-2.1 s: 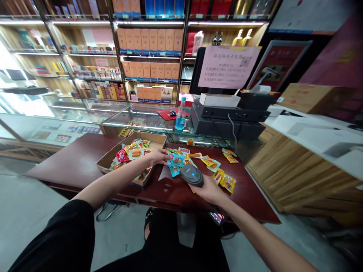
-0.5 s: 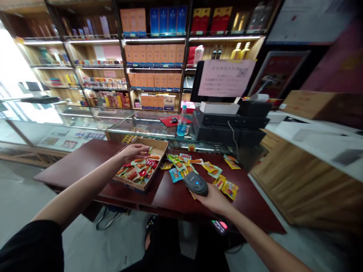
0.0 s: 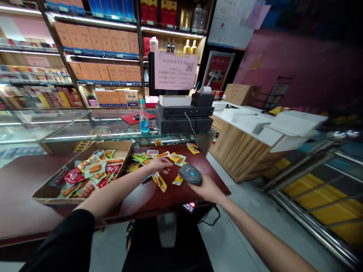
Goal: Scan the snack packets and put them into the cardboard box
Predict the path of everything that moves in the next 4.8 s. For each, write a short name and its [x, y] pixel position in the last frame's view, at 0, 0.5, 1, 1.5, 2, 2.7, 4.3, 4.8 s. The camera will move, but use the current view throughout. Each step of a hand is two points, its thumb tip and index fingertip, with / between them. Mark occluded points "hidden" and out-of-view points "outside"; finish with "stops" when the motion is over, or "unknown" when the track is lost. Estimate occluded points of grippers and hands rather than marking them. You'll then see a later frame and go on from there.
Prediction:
gray handheld barcode scanner: [191, 175] [196, 177] [178, 175] [153, 177] [152, 176] [142, 179] [208, 178] [179, 172]
long yellow sausage packet: [177, 175] [173, 180] [152, 155] [132, 152] [130, 153] [84, 160] hidden hidden
small yellow snack packet: [178, 180] [178, 180] [178, 180] [178, 180] [178, 180] [178, 180] [191, 173] [161, 166]
left hand: [176, 165]/[171, 166] [178, 180]/[177, 174] [156, 154]/[152, 153] [137, 153]/[131, 152] [135, 154]/[130, 153] [85, 150]/[83, 151] [191, 178]/[188, 172] [162, 171]/[161, 164]
right hand: [190, 183]/[187, 176] [195, 184]/[193, 179] [177, 185]/[175, 178] [153, 187]/[150, 181] [152, 187]/[148, 181] [142, 189]/[139, 181] [206, 186]/[203, 182] [178, 180]/[176, 174]

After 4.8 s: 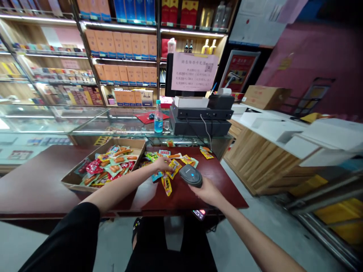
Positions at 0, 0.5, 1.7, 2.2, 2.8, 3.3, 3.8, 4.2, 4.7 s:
gray handheld barcode scanner: [191, 176] [174, 172] [196, 174] [192, 173] [188, 172] [176, 171] [177, 170] [176, 171] [174, 170]
lime green sausage packet: [190, 161] [190, 161] [190, 161] [195, 164] [169, 165] [162, 158] [160, 159] [158, 154] [100, 164]
right hand: [190, 184]/[187, 178] [172, 181]/[170, 173] [195, 182]/[193, 177] unknown

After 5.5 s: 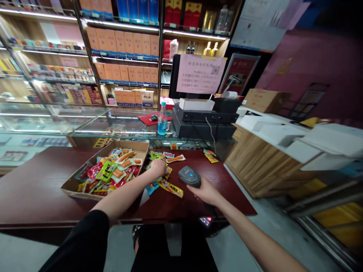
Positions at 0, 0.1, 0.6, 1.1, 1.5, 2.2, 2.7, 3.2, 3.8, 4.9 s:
gray handheld barcode scanner: [189, 177] [190, 177] [188, 176] [188, 176] [187, 178] [179, 176] [195, 178] [208, 179] [197, 178] [193, 175]
small yellow snack packet: [168, 172] [169, 172] [168, 168] [169, 169] [167, 162] hidden hidden hidden hidden hidden
long yellow sausage packet: [176, 159] [176, 159] [176, 159] [176, 159] [176, 159] [176, 159] [176, 159] [179, 160] [170, 168] [165, 167]
left hand: [169, 173]/[163, 167] [167, 176]/[164, 169] [169, 170]/[166, 166] [170, 170]/[170, 168] [170, 165]/[168, 162] [125, 149]/[123, 147] [174, 161]/[172, 158] [175, 161]/[175, 161] [175, 166]/[175, 165] [167, 166]/[169, 164]
right hand: [188, 186]/[188, 184] [188, 186]/[189, 184] [185, 185]/[186, 184] [186, 184]/[185, 182] [185, 186]/[185, 184] [177, 185]/[177, 182] [194, 187]/[193, 185] [206, 187]/[204, 184] [194, 187]/[194, 185] [190, 185]/[191, 184]

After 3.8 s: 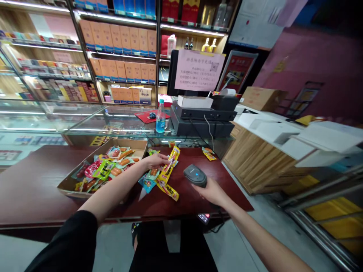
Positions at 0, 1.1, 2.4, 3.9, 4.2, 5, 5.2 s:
gray handheld barcode scanner: [195, 176] [191, 173] [201, 179] [198, 179] [197, 179] [184, 176] [182, 176]
long yellow sausage packet: [168, 166] [163, 165] hidden hidden hidden [112, 152] [112, 152]
small blue snack packet: hidden hidden [173, 162] [176, 160] [176, 159] [134, 159] [119, 159]
left hand: [173, 164]/[173, 163] [165, 165]/[167, 162] [175, 163]/[174, 157] [181, 161]/[178, 158] [180, 160]/[177, 157] [124, 143]/[120, 142] [118, 146]/[114, 145]
right hand: [192, 184]/[192, 183] [188, 182]/[189, 182] [199, 188]/[199, 186] [195, 187]/[194, 182] [195, 188]/[192, 181] [182, 185]/[184, 184] [180, 186]/[181, 183]

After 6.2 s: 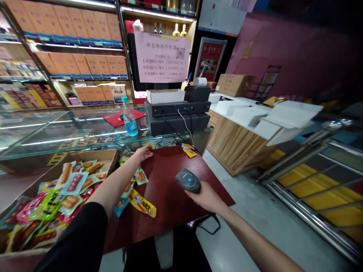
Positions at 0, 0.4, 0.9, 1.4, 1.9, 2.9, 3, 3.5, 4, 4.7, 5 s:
gray handheld barcode scanner: [188, 181] [188, 180] [173, 188] [151, 197] [154, 195] [159, 187] [164, 186] [172, 188] [164, 188] [161, 190] [160, 191]
lime green sausage packet: [149, 147] [149, 148] [145, 166] [135, 177] [136, 178] [64, 182] [56, 182] stops
lime green sausage packet: [141, 176] [141, 176] [141, 176] [141, 176] [141, 176] [141, 176] [141, 176] [144, 179] [141, 164] [143, 169] [132, 161]
left hand: [149, 145]/[150, 148] [148, 147]/[150, 146] [144, 164]/[142, 162] [129, 177]/[123, 177] [129, 177]/[123, 176] [108, 167]/[106, 166] [127, 168]/[126, 166] [140, 185]/[144, 179] [140, 165]/[137, 163] [142, 169]/[139, 166] [131, 161]/[128, 159]
right hand: [186, 191]/[185, 186] [187, 189]/[184, 182] [172, 199]/[170, 192] [147, 212]/[147, 203] [149, 209]/[150, 202] [155, 199]/[161, 200] [160, 199]/[166, 199] [167, 199]/[170, 198] [159, 199]/[161, 196] [156, 201]/[158, 197] [155, 202]/[157, 200]

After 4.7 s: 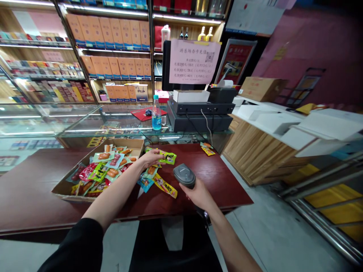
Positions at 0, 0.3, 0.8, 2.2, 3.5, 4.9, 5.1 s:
gray handheld barcode scanner: [184, 176] [183, 177] [168, 175] [198, 184] [182, 183] [196, 187] [196, 188]
lime green sausage packet: [167, 158] [160, 149] [96, 172] hidden hidden hidden hidden
long yellow sausage packet: [166, 186] [166, 186] [166, 186] [172, 158] [157, 156] [98, 165] [98, 165]
left hand: [168, 157]/[165, 155] [159, 149]/[156, 147] [94, 146]/[93, 144] [178, 156]/[171, 153] [159, 152]/[154, 151] [158, 165]/[162, 158] [158, 167]/[164, 161]
right hand: [180, 184]/[181, 182] [179, 184]/[180, 184] [163, 185]/[164, 182] [194, 191]/[194, 192] [178, 192]/[181, 193] [192, 196]/[193, 196] [192, 197]/[193, 194]

